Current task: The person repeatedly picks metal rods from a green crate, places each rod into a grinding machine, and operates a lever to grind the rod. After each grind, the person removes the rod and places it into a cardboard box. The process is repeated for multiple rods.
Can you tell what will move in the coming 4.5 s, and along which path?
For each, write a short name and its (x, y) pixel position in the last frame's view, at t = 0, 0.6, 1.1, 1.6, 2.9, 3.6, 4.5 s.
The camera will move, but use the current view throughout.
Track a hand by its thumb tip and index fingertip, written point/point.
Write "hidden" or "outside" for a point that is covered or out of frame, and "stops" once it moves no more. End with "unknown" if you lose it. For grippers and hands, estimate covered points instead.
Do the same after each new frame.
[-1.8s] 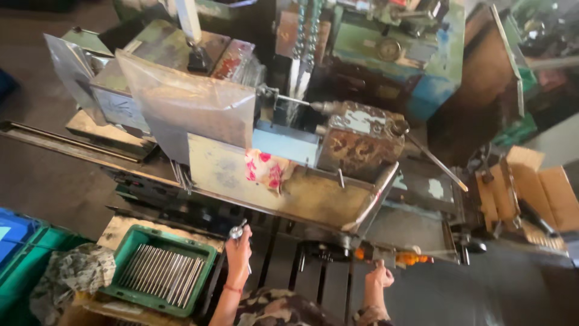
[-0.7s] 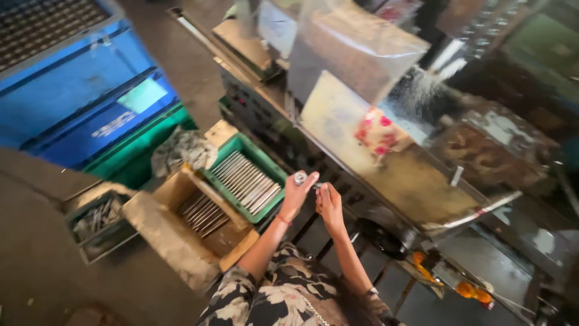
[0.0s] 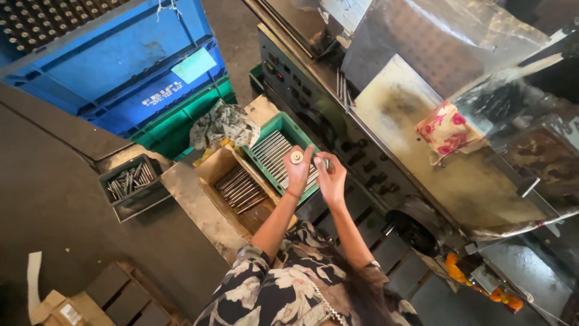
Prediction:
steel rod: (297, 158) (308, 179) hidden hidden hidden hidden hidden
steel rod: hidden hidden hidden (263, 215) (409, 211) (412, 212) (425, 221)
metal ring clamp with screw: (307, 158) (356, 139) (386, 210) (364, 228) (428, 218) (419, 216) (432, 232)
left hand: (313, 146)/(305, 161) (318, 173)/(314, 169) (248, 187)/(249, 190) (264, 203)/(262, 198) (419, 220)/(430, 204) (426, 227)/(424, 217) (442, 239)/(438, 233)
right hand: (317, 160)/(317, 156) (366, 150)/(366, 146) (391, 219)/(393, 216) (369, 239)/(373, 234) (431, 234)/(434, 228) (428, 231)/(417, 236) (432, 255)/(419, 248)

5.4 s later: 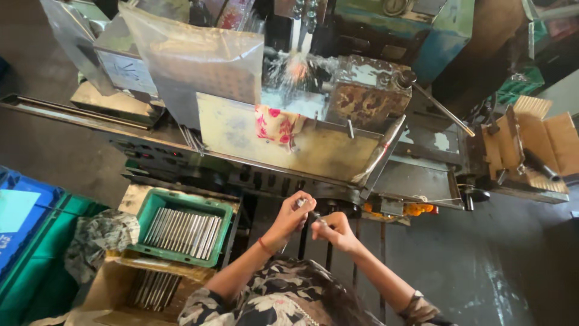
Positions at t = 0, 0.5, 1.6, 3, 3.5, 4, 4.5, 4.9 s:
steel rod: (298, 206) (252, 237) (265, 167) (300, 83) (305, 75) (306, 65) (296, 66) (297, 64)
metal ring clamp with screw: (308, 208) (243, 227) (269, 139) (287, 69) (289, 57) (289, 57) (280, 61) (279, 61)
left hand: (313, 203)/(310, 205) (235, 210)/(237, 225) (273, 137)/(269, 140) (295, 62)/(291, 60) (304, 54)/(299, 52) (304, 58)/(292, 55) (291, 59)/(281, 58) (291, 58)/(277, 60)
right hand: (316, 222)/(319, 237) (331, 223)/(332, 234) (372, 159)/(372, 162) (468, 128)/(466, 148) (477, 125)/(473, 141) stops

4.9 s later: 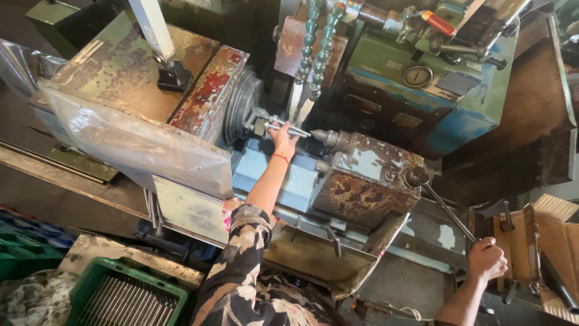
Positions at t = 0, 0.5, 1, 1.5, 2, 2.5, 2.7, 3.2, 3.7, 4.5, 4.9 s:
steel rod: (284, 129) (283, 129) (285, 135) (264, 189) (192, 259) (180, 278) (165, 292) (165, 294) (168, 286) (138, 287) (139, 293)
metal ring clamp with screw: (267, 126) (266, 126) (265, 129) (262, 163) (193, 254) (158, 275) (151, 293) (136, 298) (137, 297) (104, 293) (140, 287)
long metal lever: (450, 213) (448, 218) (446, 230) stops
flat metal snap gauge: (337, 246) (337, 246) (337, 246) (337, 246) (339, 226) (199, 295) (158, 315) outside outside (299, 268) (307, 265)
left hand: (289, 117)/(273, 113) (288, 116)/(273, 111) (287, 107)/(275, 107) (274, 172)/(272, 182) (203, 249)/(199, 260) (148, 263)/(155, 251) (144, 279)/(148, 265) (127, 283)/(129, 278) (130, 278)/(129, 288) (103, 282)/(109, 282) (155, 281)/(151, 289)
right hand: (496, 232)/(486, 247) (480, 241)/(475, 253) (467, 265)/(480, 269) (394, 312)/(377, 306) (335, 212)/(349, 216) (225, 268)/(225, 267) (180, 289)/(189, 287) (182, 302)/(192, 304) (181, 318)/(190, 314) (309, 231)/(314, 235) (317, 215)/(323, 213)

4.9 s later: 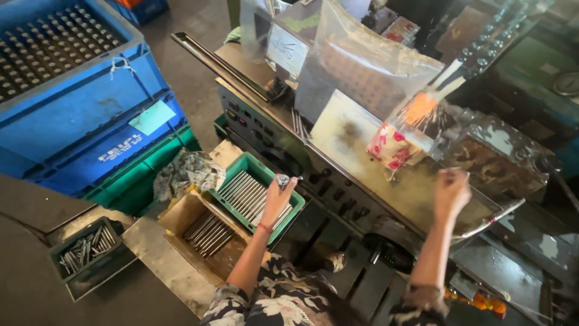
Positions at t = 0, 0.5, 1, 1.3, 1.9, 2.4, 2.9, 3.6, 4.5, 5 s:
steel rod: (281, 184) (280, 195) (268, 188) (284, 188) hidden hidden hidden hidden hidden hidden
steel rod: hidden hidden hidden hidden hidden (235, 254) (261, 249) (316, 211) (316, 224) (342, 210)
metal ring clamp with screw: (283, 180) (288, 193) (276, 186) (292, 173) (354, 208) (348, 236) (315, 223) (329, 207) (342, 206) (351, 212)
flat metal snap gauge: (450, 187) (464, 185) stops
left hand: (296, 179)/(289, 185) (295, 186)/(285, 198) (280, 177)/(282, 186) (292, 187)/(290, 191) (242, 223)/(243, 223) (233, 249)/(225, 246) (266, 231)/(266, 231) (330, 214)/(328, 201) (349, 207)/(344, 206) (362, 218)/(355, 212)
right hand: (438, 173)/(444, 174) (308, 190)/(300, 194) (287, 186)/(288, 182) (309, 175)/(309, 175) (367, 215)/(367, 215) (359, 242)/(360, 240) (327, 229)/(327, 224) (345, 219)/(342, 215) (351, 217)/(357, 215) (362, 228)/(362, 221)

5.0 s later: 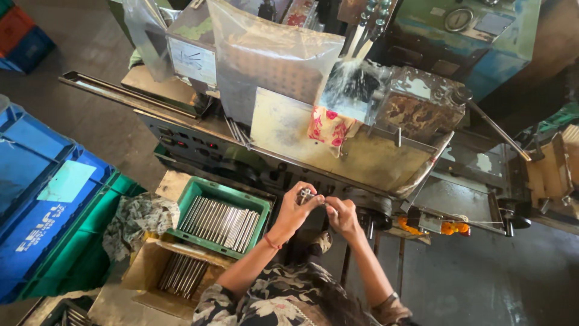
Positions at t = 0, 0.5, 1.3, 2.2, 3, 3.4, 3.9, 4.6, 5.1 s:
steel rod: hidden hidden hidden (346, 78) (339, 76) (340, 74) (356, 62) (272, 161) (230, 183)
steel rod: (302, 198) (307, 212) (361, 137) (350, 92) (345, 74) (346, 71) (348, 67) (352, 59) hidden
metal ring clamp with screw: hidden hidden hidden (333, 68) (325, 71) (325, 70) (341, 46) (274, 159) (237, 180)
metal ring clamp with screw: (311, 197) (327, 189) (376, 113) hidden (329, 68) (330, 66) hidden hidden hidden
long metal lever: (498, 129) (498, 129) (498, 129) (487, 137) (491, 128) (490, 131) (500, 129) stops
left hand: (322, 199)/(315, 195) (330, 185)/(326, 184) (384, 107)/(378, 111) (350, 66)/(344, 65) (346, 64)/(329, 63) (346, 61)/(328, 62) (357, 49)/(349, 51) (283, 156)/(272, 163) (239, 171)/(240, 186)
right hand: (326, 207)/(325, 200) (337, 206)/(333, 212) (425, 138)/(427, 137) (516, 150)/(510, 168) (526, 146)/(518, 162) (515, 154)/(511, 171) (453, 226)/(448, 228) (428, 183)/(425, 186) (256, 171)/(255, 182)

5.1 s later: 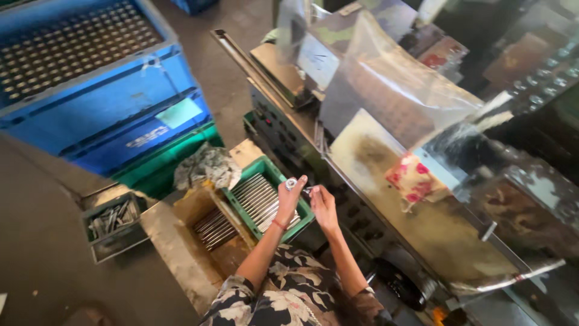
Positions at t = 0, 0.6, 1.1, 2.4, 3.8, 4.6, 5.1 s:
steel rod: (290, 185) (266, 202) (272, 211) hidden hidden hidden hidden
steel rod: hidden hidden hidden (223, 247) (335, 245) (337, 239) (323, 257)
metal ring clamp with screw: (298, 186) (274, 198) (275, 195) (349, 260) (345, 245) (346, 244) (354, 254)
left hand: (303, 178)/(297, 192) (279, 188)/(272, 203) (279, 187)/(281, 198) (228, 243)/(222, 237) (346, 252)/(344, 240) (355, 250)/(350, 244) (359, 258)/(356, 255)
right hand: (318, 187)/(311, 196) (293, 194)/(287, 195) (286, 196)/(286, 193) (358, 270)/(360, 267) (360, 257)/(353, 258) (356, 259)/(361, 255) (355, 276)/(347, 276)

